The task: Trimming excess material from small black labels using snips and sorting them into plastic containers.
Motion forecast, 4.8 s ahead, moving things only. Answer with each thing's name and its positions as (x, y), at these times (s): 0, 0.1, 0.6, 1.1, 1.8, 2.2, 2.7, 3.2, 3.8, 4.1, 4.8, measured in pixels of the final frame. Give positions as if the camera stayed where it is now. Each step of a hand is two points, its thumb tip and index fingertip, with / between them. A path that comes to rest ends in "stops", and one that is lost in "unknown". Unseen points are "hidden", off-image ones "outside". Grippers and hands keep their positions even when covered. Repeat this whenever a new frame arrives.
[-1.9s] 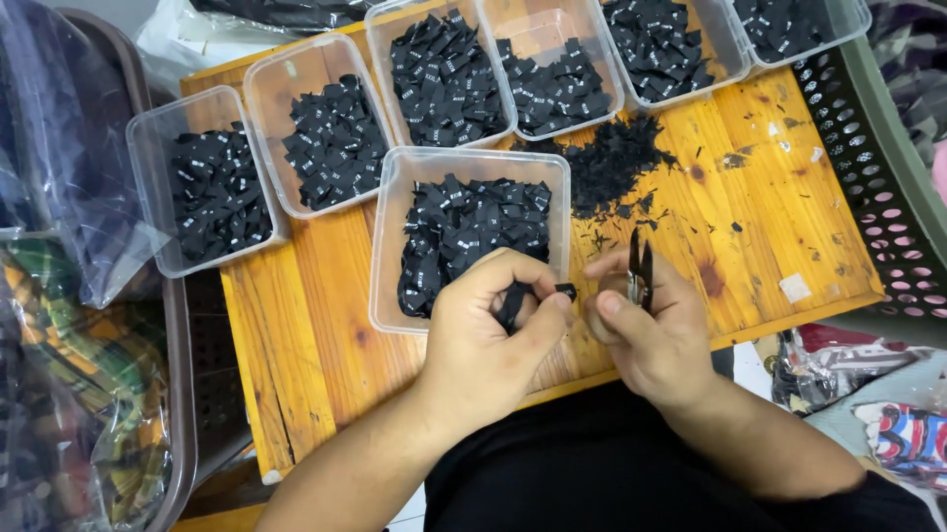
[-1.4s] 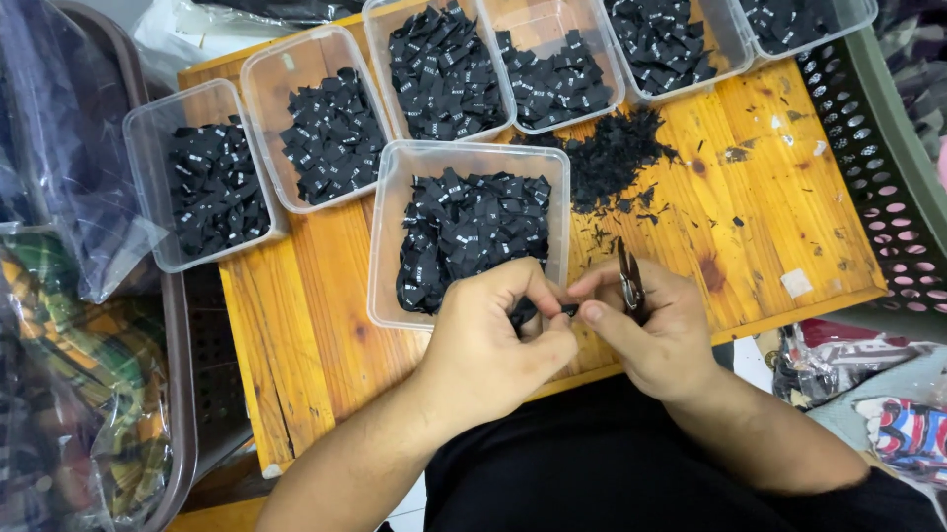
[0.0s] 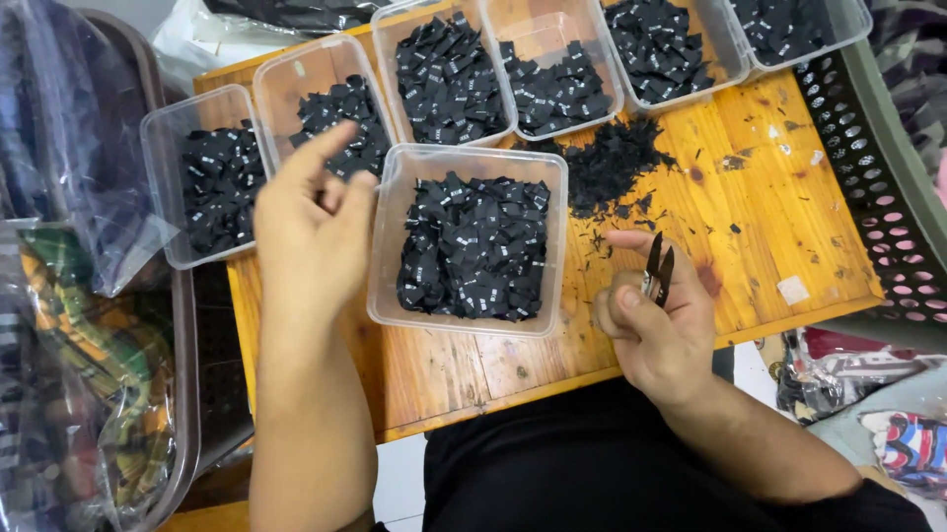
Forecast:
black thread snips: (656, 278) (658, 277) (638, 288) (627, 291) (627, 280) (583, 291) (587, 295) (587, 294) (652, 282) (653, 273) (638, 300)
small black label: hidden hidden hidden (563, 305) (563, 272) (562, 274) (566, 278) (569, 281) (586, 297) (592, 289) (583, 303)
small bunch of black labels: hidden hidden (529, 302) (534, 312) (505, 294) (504, 297) (503, 301) (505, 305) (522, 328) (520, 317) (515, 312)
left hand: (358, 182)/(351, 129) (409, 214)/(420, 147) (541, 311)/(570, 228) (570, 320)/(583, 233) (558, 280)/(560, 274) (553, 277)/(557, 274) (559, 282)/(562, 278) (565, 285)/(568, 282) (584, 306)/(597, 273) (590, 308)/(580, 295) (581, 306)/(575, 308)
right hand: (619, 293)/(614, 232) (624, 288)/(613, 238) (590, 294)/(588, 277) (578, 305)/(581, 304) (633, 302)/(590, 284) (596, 308)/(583, 321) (592, 313)/(577, 311) (594, 311)/(581, 314) (602, 292)/(605, 291) (615, 285)/(606, 293) (590, 315)/(596, 316)

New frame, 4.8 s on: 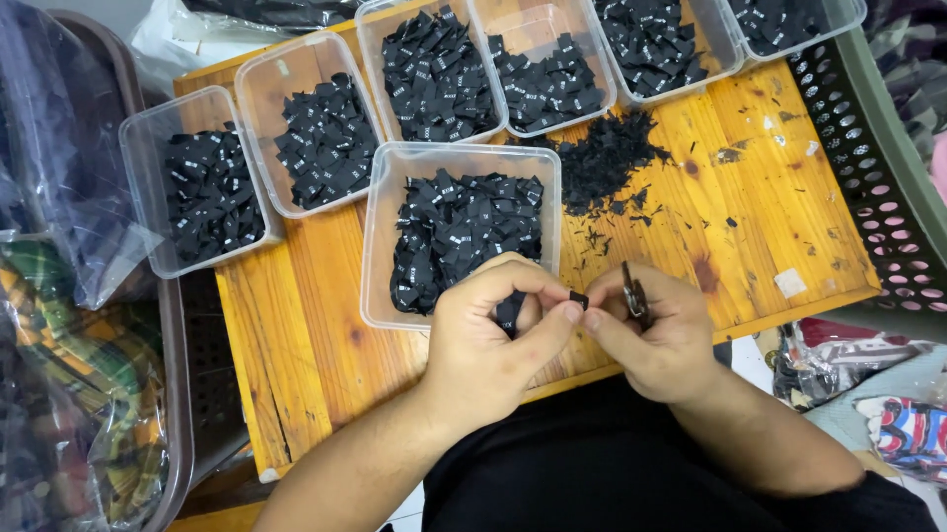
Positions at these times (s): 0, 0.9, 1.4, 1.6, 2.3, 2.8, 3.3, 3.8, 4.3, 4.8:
black thread snips: (633, 296) (609, 298) (602, 301) (602, 301) (599, 301) (598, 301) (600, 299) (601, 302) (648, 288) (660, 280)
small black label: (577, 300) (557, 281) (569, 286) (570, 286) (570, 286) (569, 289) (573, 286) (574, 291) (584, 291) (592, 294)
small bunch of black labels: (507, 312) (498, 301) (503, 308) (504, 308) (503, 311) (502, 313) (502, 316) (502, 317) (513, 332) (513, 314)
left hand: (575, 304)/(569, 306) (552, 286)/(554, 274) (562, 290)/(566, 283) (564, 293)/(565, 283) (564, 293)/(563, 290) (565, 293)/(566, 289) (565, 293)/(569, 295) (567, 294)/(572, 290) (568, 297)/(584, 271) (546, 302)/(582, 284)
right hand: (585, 312)/(590, 313) (623, 316)/(582, 318) (599, 317)/(588, 313) (596, 316)/(585, 312) (596, 314)/(584, 316) (595, 313)/(592, 323) (598, 312)/(598, 325) (598, 312)/(598, 327) (601, 302)/(602, 288) (613, 285)/(611, 293)

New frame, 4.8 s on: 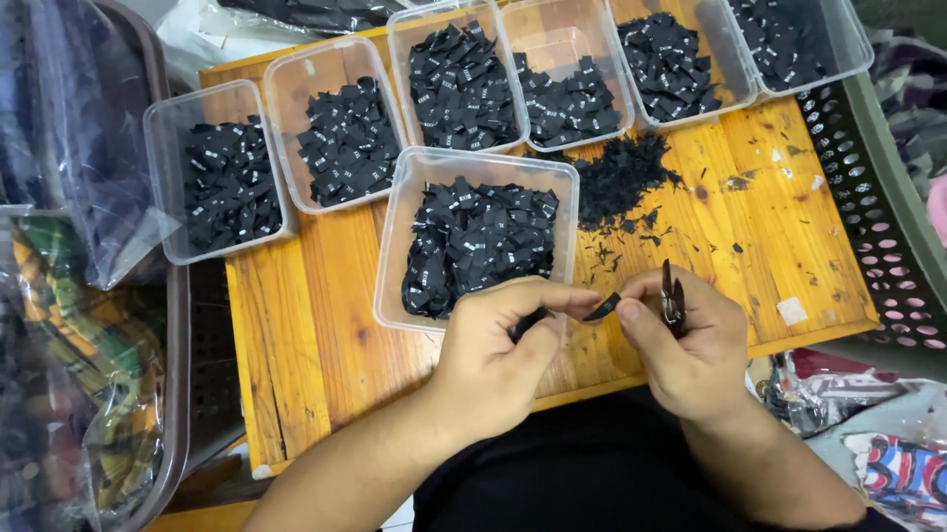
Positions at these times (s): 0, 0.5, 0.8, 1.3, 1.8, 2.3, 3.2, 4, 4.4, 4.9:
black thread snips: (670, 299) (674, 280) (668, 283) (658, 307) (644, 309) (635, 320) (643, 303) (661, 295) (656, 296) (603, 323)
small black label: (604, 307) (551, 262) hidden hidden hidden hidden hidden hidden hidden hidden
small black label: hidden hidden hidden hidden hidden (569, 326) (577, 296) (601, 312) (587, 297) (578, 303)
small bunch of black labels: (527, 322) (475, 302) (474, 294) (473, 281) (558, 318) (551, 317) (514, 302) (526, 306) stops
left hand: (560, 312)/(596, 297) (533, 282)/(534, 277) (323, 169)/(334, 183) (479, 299)/(524, 202) (558, 327)/(579, 233) (562, 336)/(585, 238) (569, 303)/(577, 265) (592, 324)/(593, 295) (580, 303)/(585, 296) (575, 310)/(569, 304)
right hand: (624, 301)/(621, 309) (668, 302)/(634, 256) (678, 303)/(634, 248) (614, 316)/(614, 274) (593, 316)/(591, 296) (584, 327)/(588, 297) (597, 321)/(604, 298) (611, 314)/(615, 316) (679, 304)/(618, 306) (614, 345)/(591, 354)

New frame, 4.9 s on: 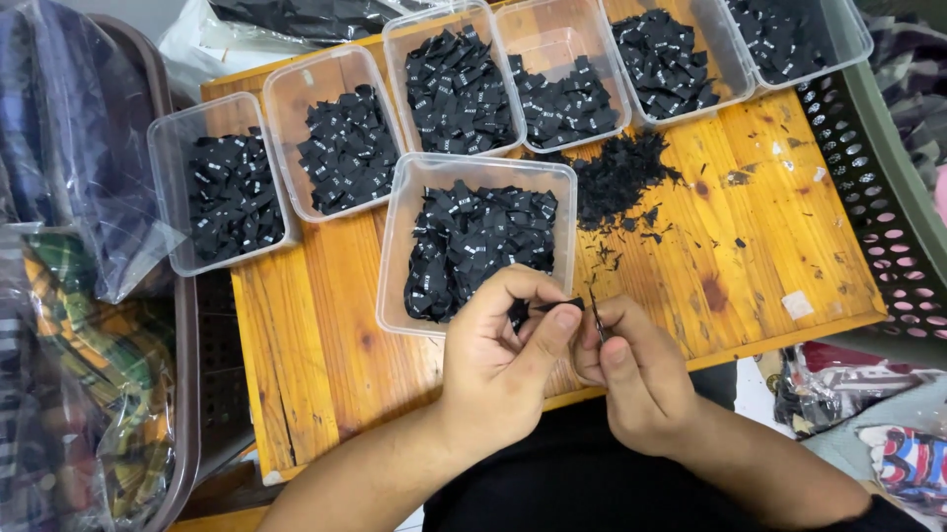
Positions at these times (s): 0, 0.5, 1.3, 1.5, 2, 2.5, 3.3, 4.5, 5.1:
black thread snips: (599, 324) (585, 326) (584, 323) (589, 320) (669, 298) (653, 304) (647, 205) (654, 198) (689, 174)
small black label: (573, 304) (570, 310) (570, 309) (578, 307) (609, 320) (607, 313) (587, 236) (590, 215) (632, 182)
small bunch of black labels: (518, 313) (522, 317) (529, 317) (537, 315) (532, 337) (533, 324) hidden hidden (572, 211)
left hand: (569, 312)/(564, 306) (560, 314)/(564, 306) (562, 313)/(566, 306) (569, 311)/(575, 306) (611, 330)/(610, 317) (606, 320)/(607, 314) (555, 258)/(586, 247) (577, 235)/(576, 232) (636, 174)/(638, 169)
right hand: (610, 346)/(589, 355) (595, 345)/(576, 354) (589, 343)/(570, 342) (599, 338)/(578, 343) (626, 312)/(618, 307) (623, 312)/(617, 320) (606, 217)/(602, 200) (608, 219)/(607, 214) (641, 196)/(636, 198)

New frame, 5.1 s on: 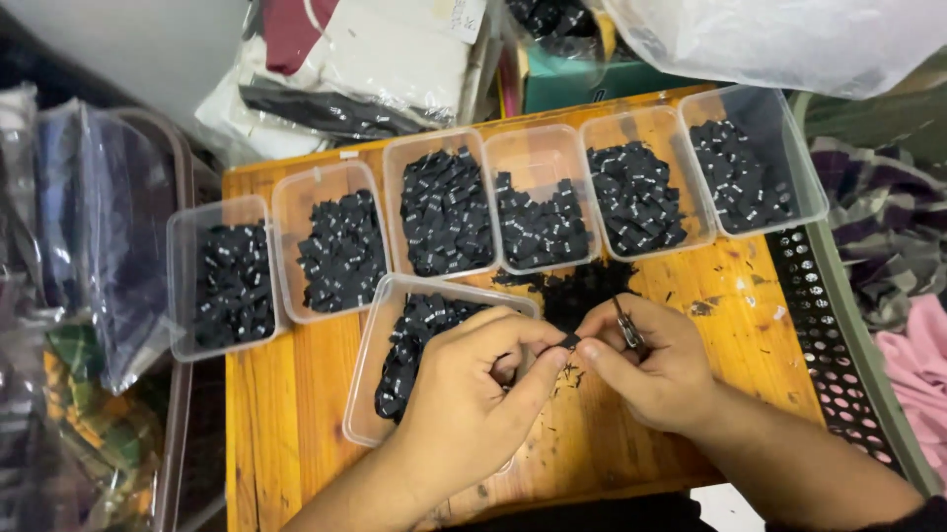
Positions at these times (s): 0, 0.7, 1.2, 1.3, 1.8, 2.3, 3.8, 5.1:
black thread snips: (629, 330) (631, 324) (641, 314) (654, 303) (614, 316) (606, 344) (698, 236) (557, 382)
small black label: (570, 341) (559, 343) (552, 359) (555, 357) hidden hidden hidden (540, 372)
small bunch of black labels: (503, 378) (521, 361) (502, 387) (506, 386) hidden hidden hidden (500, 385)
left hand: (563, 352)/(567, 346) (553, 348)/(562, 347) (548, 356)/(556, 358) (550, 361)/(560, 356) (532, 339)/(537, 336) (534, 352)/(538, 336) (500, 336)/(500, 331) (536, 374)/(538, 373)
right hand: (585, 343)/(581, 344) (636, 339)/(606, 354) (655, 333)/(614, 311) (666, 318)/(625, 297) (596, 330)/(579, 319) (590, 356)/(572, 327) (653, 249)/(674, 254) (570, 401)/(554, 398)

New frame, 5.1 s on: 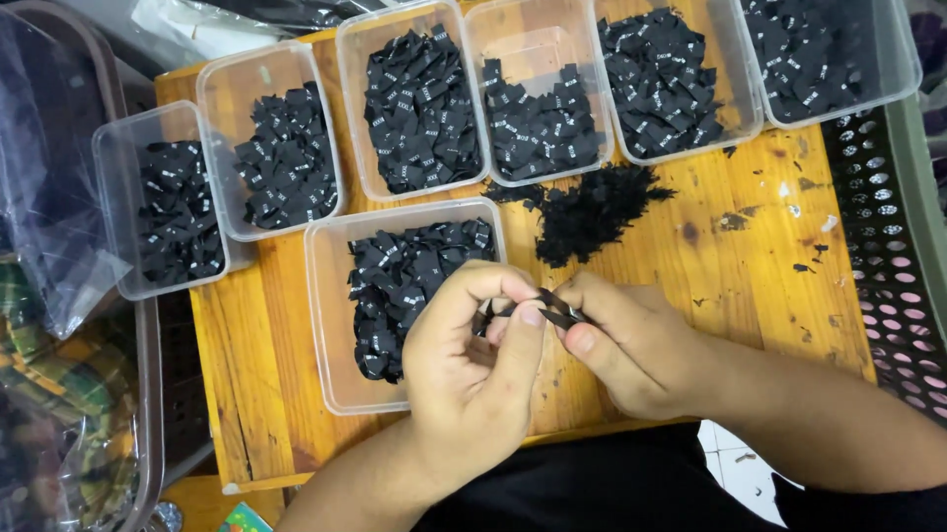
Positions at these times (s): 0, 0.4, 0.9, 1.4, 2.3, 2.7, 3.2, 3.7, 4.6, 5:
black thread snips: (559, 310) (559, 305) (559, 298) (565, 310) (648, 290) (656, 264) (650, 255) (648, 257) (635, 264) (642, 279)
small black label: (534, 300) (539, 297) (541, 289) (552, 298) (568, 299) (571, 282) (238, 196) hidden hidden hidden
small bunch of black labels: (484, 318) (487, 319) (486, 314) (497, 317) (501, 339) hidden hidden hidden hidden (454, 337)
square clear container of black labels: (410, 304) (410, 304) (410, 304) (410, 304) (410, 304) (410, 304) (410, 304) (410, 304) (410, 304) (443, 293)
left hand: (529, 303)/(533, 302) (532, 301)/(536, 304) (531, 295)/(535, 301) (543, 301)/(545, 312) (561, 308)/(575, 282) (546, 300)/(551, 286) (233, 208)/(235, 202) (192, 200)/(198, 205) (199, 181)/(214, 165) (446, 370)/(520, 275)
right hand: (575, 333)/(556, 329) (574, 326)/(565, 332) (570, 317)/(568, 325) (578, 331)/(570, 339) (591, 305)/(591, 293) (603, 280)/(595, 277) (613, 280)/(585, 245) (608, 275)/(581, 242) (594, 279)/(570, 249) (589, 289)/(578, 256)

